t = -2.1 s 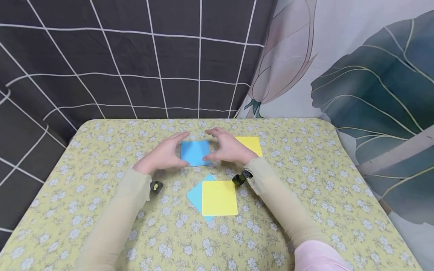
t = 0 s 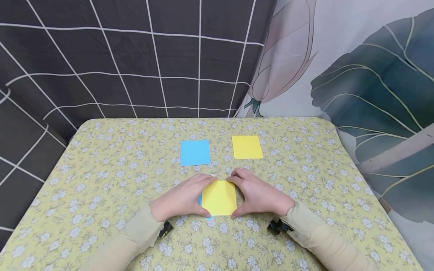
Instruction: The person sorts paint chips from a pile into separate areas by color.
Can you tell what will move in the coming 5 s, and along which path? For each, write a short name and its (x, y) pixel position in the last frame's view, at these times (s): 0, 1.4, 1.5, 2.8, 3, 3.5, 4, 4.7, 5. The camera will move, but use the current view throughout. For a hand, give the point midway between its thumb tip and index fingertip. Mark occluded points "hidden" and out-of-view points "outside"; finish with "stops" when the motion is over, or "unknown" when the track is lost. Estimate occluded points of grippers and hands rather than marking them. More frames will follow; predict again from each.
yellow square paint chip: (219, 198) (241, 156) (243, 151) (247, 147) stops
blue square paint chip: (201, 199) (201, 199) (201, 199) (201, 199) (201, 199) (201, 199) (201, 199) (213, 197) (214, 196)
left hand: (216, 197) (235, 156) (238, 150) (244, 146) (244, 145) (236, 136) (217, 156) (213, 195) (211, 197)
right hand: (231, 200) (251, 156) (253, 151) (258, 146) (258, 144) (254, 139) (245, 148) (224, 178) (220, 187)

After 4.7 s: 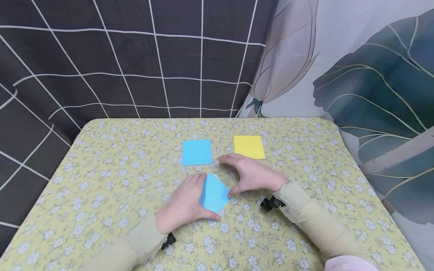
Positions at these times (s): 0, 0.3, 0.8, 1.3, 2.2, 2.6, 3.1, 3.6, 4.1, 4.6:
blue square paint chip: (213, 195) (213, 194) (213, 195) (214, 195) (213, 192) (213, 186) (207, 164) (198, 142) (197, 150) (197, 152)
left hand: (214, 195) (213, 196) (212, 196) (213, 195) (213, 193) (211, 185) (202, 164) (193, 143) (193, 150) (194, 152)
right hand: (225, 177) (221, 187) (221, 192) (221, 193) (223, 190) (221, 184) (217, 164) (208, 142) (207, 148) (208, 151)

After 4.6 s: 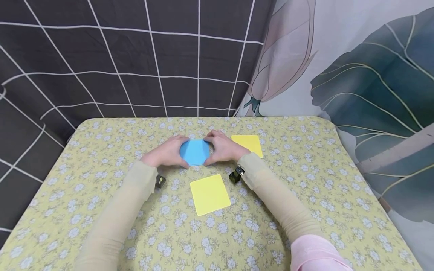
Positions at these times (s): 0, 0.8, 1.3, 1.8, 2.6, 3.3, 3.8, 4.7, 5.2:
yellow square paint chip: (210, 194) (210, 194) (210, 194) (210, 194) (211, 193) (218, 182) (228, 165) (248, 135) (247, 145)
left hand: (191, 152) (194, 152) (203, 172) (209, 195) (209, 196) (213, 185) (222, 166) (242, 135) (242, 145)
right hand: (205, 151) (206, 151) (212, 162) (220, 182) (221, 193) (229, 182) (240, 165) (260, 135) (258, 145)

